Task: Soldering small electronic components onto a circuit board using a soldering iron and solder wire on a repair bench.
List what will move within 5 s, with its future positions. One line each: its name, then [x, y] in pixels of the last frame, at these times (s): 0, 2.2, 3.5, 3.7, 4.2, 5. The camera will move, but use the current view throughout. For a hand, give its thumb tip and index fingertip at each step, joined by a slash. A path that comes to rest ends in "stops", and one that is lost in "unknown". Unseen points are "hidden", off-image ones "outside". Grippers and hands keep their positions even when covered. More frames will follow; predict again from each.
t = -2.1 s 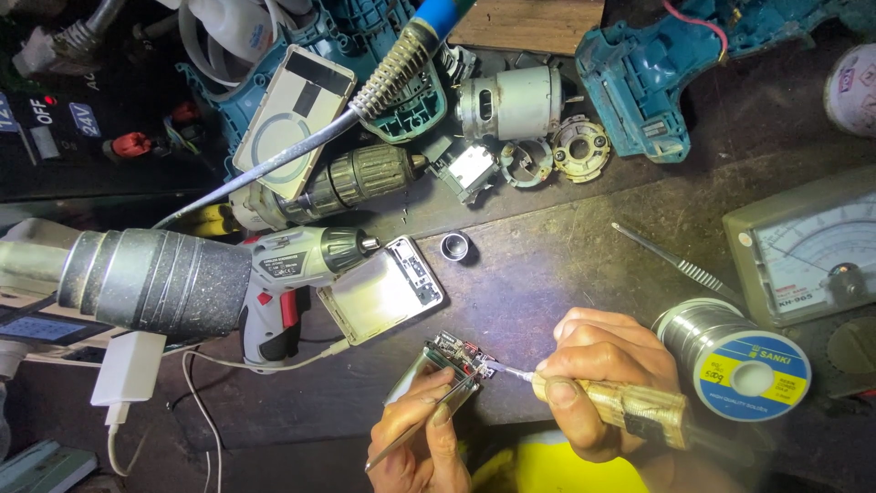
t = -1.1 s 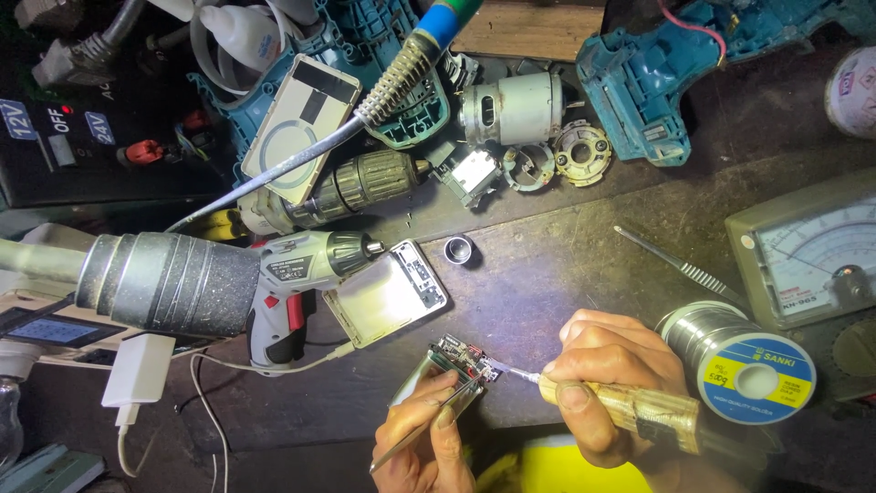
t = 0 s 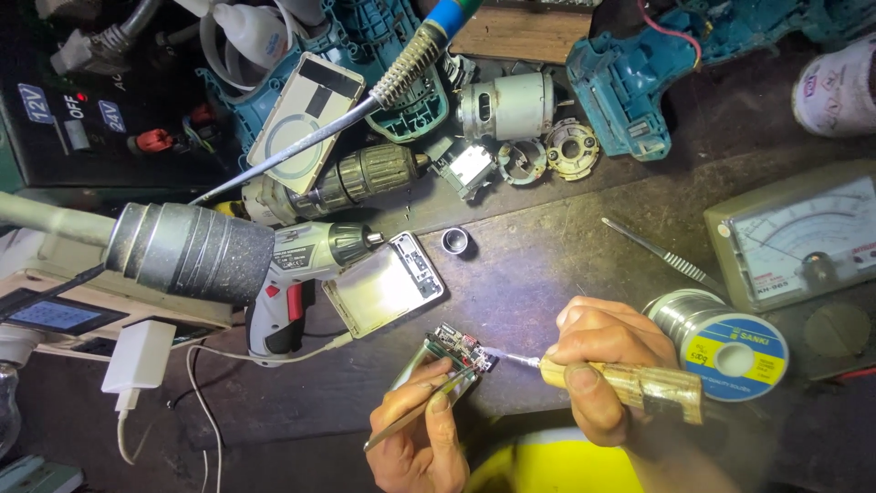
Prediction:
wooden-handled soldering iron: [613, 382] [759, 465] outside outside outside hidden
silver battery with attached circuit board: [441, 366] [455, 445] hidden hidden hidden [459, 435]
smooth metal tweezers: [413, 412] hidden outside outside outside [628, 449]
left hand: [437, 396]/[432, 387] outside outside outside outside outside/[471, 453]
right hand: [579, 366]/[560, 354] outside/[733, 437] outside outside outside [563, 441]/[564, 429]

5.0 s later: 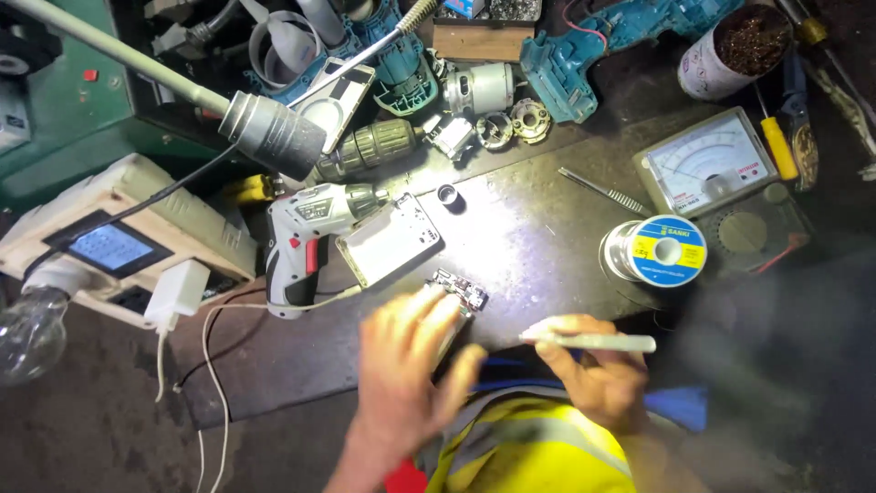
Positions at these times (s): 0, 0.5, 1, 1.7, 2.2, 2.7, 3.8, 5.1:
smooth metal tweezers: [589, 341] [565, 334] [531, 340] [520, 341] [519, 345] [517, 345] [516, 349] [542, 323]
left hand: [481, 354]/[459, 309] [469, 318]/[444, 278] [446, 292]/[453, 271] [448, 287]/[454, 273] [452, 284]/[456, 271] [453, 283]/[458, 270] stops
right hand: [537, 346]/[537, 336] [519, 331]/[525, 314] [487, 337]/[505, 322] [493, 334]/[494, 321] [480, 336]/[494, 324] [480, 337]/[494, 324] [483, 343]/[496, 329] [496, 324]/[507, 319]

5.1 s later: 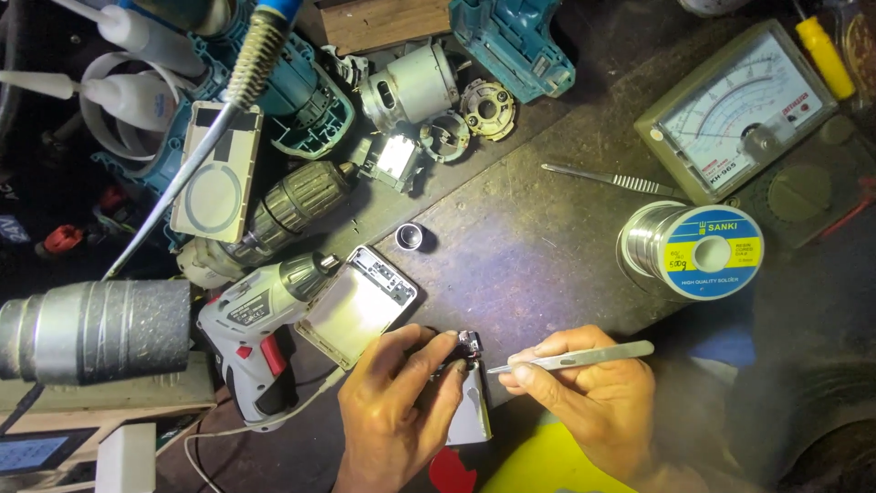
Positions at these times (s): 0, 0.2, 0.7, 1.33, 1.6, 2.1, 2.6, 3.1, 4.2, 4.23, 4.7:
silver battery with attached circuit board: [468, 389] [472, 387] [471, 389] [472, 388] [471, 387] [467, 386] [469, 376] [470, 368] [454, 386] [453, 383] [472, 360]
smooth metal tweezers: [571, 359] [566, 361] [556, 356] [553, 358] [553, 360] [552, 370] [549, 375] [550, 370] [563, 371] [562, 368] [552, 380]
left hand: [459, 358]/[452, 337] [462, 359]/[452, 333] [465, 360]/[447, 331] [466, 357]/[447, 333] [466, 357]/[448, 331] [463, 355]/[446, 331] [467, 350]/[448, 328] [468, 345]/[449, 323] [468, 427]/[431, 391] [473, 425]/[435, 391] [480, 390]/[427, 369]
right hand: [516, 374]/[526, 361] [510, 371]/[522, 354] [502, 365]/[519, 347] [502, 363]/[516, 347] [502, 363]/[515, 351] [500, 366]/[514, 357] [498, 363]/[514, 366] [490, 352]/[512, 358] [523, 359]/[531, 349] [524, 357]/[530, 345] [504, 363]/[516, 350]

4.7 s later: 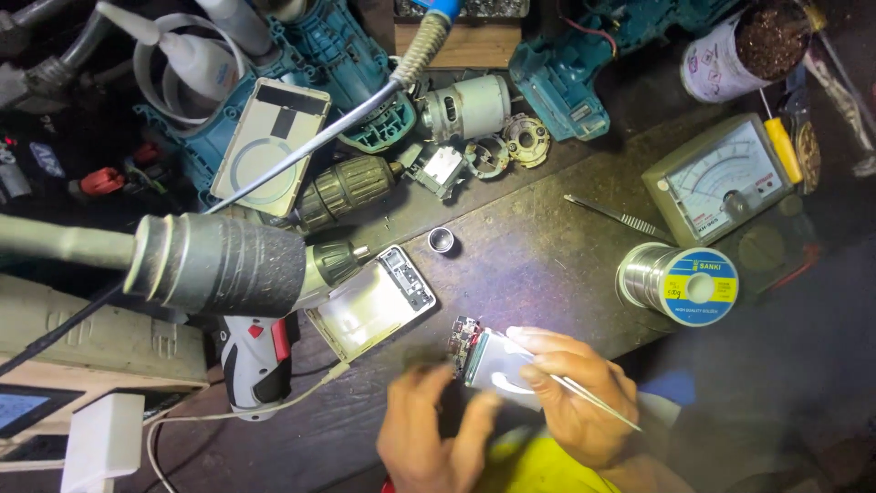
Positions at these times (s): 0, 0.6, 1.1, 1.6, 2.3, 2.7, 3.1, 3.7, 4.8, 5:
silver battery with attached circuit board: [497, 364] [477, 371] [481, 373] [485, 370] [486, 369] [490, 368] [489, 369] stops
smooth metal tweezers: [574, 388] [534, 391] [535, 390] [541, 392] [542, 387] [546, 384] stops
left hand: [502, 394]/[453, 370] [453, 362]/[435, 341] [455, 359]/[443, 356] [459, 360]/[445, 339] [461, 360]/[451, 343] [463, 361]/[457, 346] [461, 361]/[458, 346] [454, 363]/[451, 349] stops
right hand: [528, 370]/[540, 359] [496, 373]/[506, 367] [498, 377]/[509, 368] [498, 375]/[508, 368] [501, 372]/[507, 368] stops

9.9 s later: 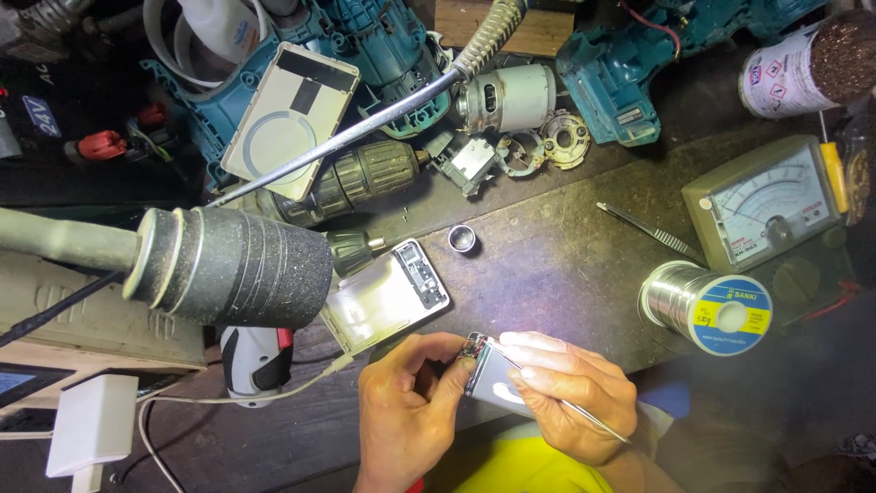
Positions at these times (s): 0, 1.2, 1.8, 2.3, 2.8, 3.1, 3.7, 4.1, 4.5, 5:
silver battery with attached circuit board: [495, 375] [497, 374] [496, 374] [496, 373] [497, 372] [503, 373] [504, 378] [482, 389] [476, 378] [478, 379]
smooth metal tweezers: [558, 396] [557, 395] [558, 396] [560, 396] [564, 394] [588, 387] [632, 420] [573, 481] [670, 445] [657, 383]
left hand: [470, 359]/[469, 355] [472, 358]/[470, 356] [473, 356]/[471, 354] [473, 357]/[471, 354] [473, 355]/[472, 352] [474, 354]/[475, 352] [550, 447]/[468, 407] [474, 437]/[471, 404] [492, 444]/[480, 425] [518, 440]/[510, 439]
right hand: [514, 378]/[524, 375] [515, 377]/[523, 375] [517, 382]/[524, 376] [517, 380]/[527, 375] [522, 377]/[533, 374] [542, 373]/[557, 361] [622, 411]/[587, 380] outside [698, 450]/[625, 423] [629, 377]/[613, 354]

